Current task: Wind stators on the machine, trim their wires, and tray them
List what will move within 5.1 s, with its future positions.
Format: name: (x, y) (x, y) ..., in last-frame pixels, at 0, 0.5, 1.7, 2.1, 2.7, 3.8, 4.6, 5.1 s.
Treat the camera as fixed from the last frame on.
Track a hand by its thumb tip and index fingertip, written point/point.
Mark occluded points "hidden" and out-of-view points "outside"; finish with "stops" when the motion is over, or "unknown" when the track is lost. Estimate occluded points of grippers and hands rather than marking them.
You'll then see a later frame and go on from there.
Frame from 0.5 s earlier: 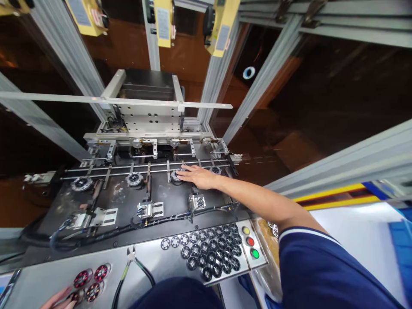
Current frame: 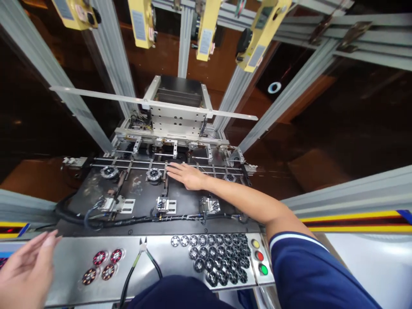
right hand: (184, 181)/(169, 174) (163, 178)/(152, 176) (256, 284)/(262, 271) (259, 271)/(265, 260) (254, 260)/(257, 249) stops

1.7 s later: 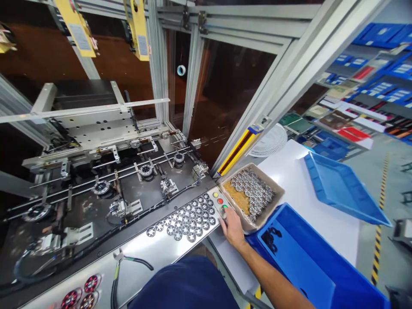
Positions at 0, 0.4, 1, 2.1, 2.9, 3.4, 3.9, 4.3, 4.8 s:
right hand: (221, 218)/(223, 208) (221, 209)/(222, 200) (216, 205)/(217, 197) stops

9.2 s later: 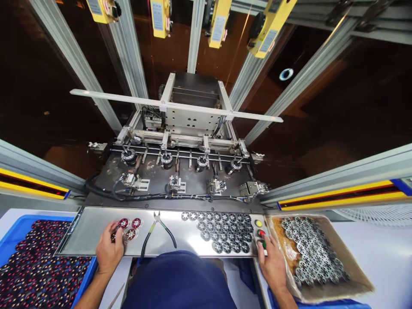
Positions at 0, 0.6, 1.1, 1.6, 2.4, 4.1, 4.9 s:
left hand: (121, 229)/(115, 220) (85, 237)/(83, 225) (79, 219)/(80, 207) (129, 164)/(130, 152) (128, 164)/(130, 155) (164, 170)/(168, 159) (197, 171)/(202, 163)
right hand: (259, 244)/(260, 234) (175, 176)/(172, 167) (130, 161)/(132, 160) (132, 146)/(136, 144) (176, 162)/(176, 161) (183, 154)/(186, 155) (207, 158)/(209, 156)

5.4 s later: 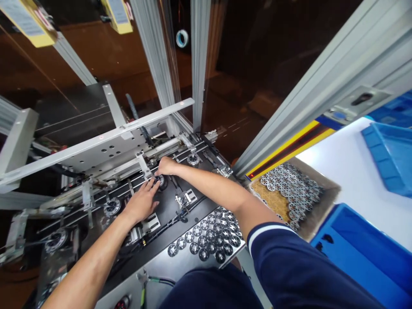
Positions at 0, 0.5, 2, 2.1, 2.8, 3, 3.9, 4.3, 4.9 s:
left hand: (155, 202)/(158, 182) (154, 204)/(156, 185) (192, 177)/(196, 161) (192, 177)/(195, 161) (191, 180)/(196, 163) (203, 185)/(202, 177) outside unknown
right hand: (156, 171)/(159, 168) (163, 173)/(167, 170) (198, 154)/(200, 153) unknown

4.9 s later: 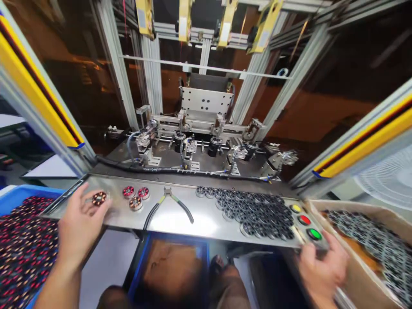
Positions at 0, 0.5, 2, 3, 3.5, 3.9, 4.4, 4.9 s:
copper-wound stator: (99, 199) outside outside outside outside outside outside outside

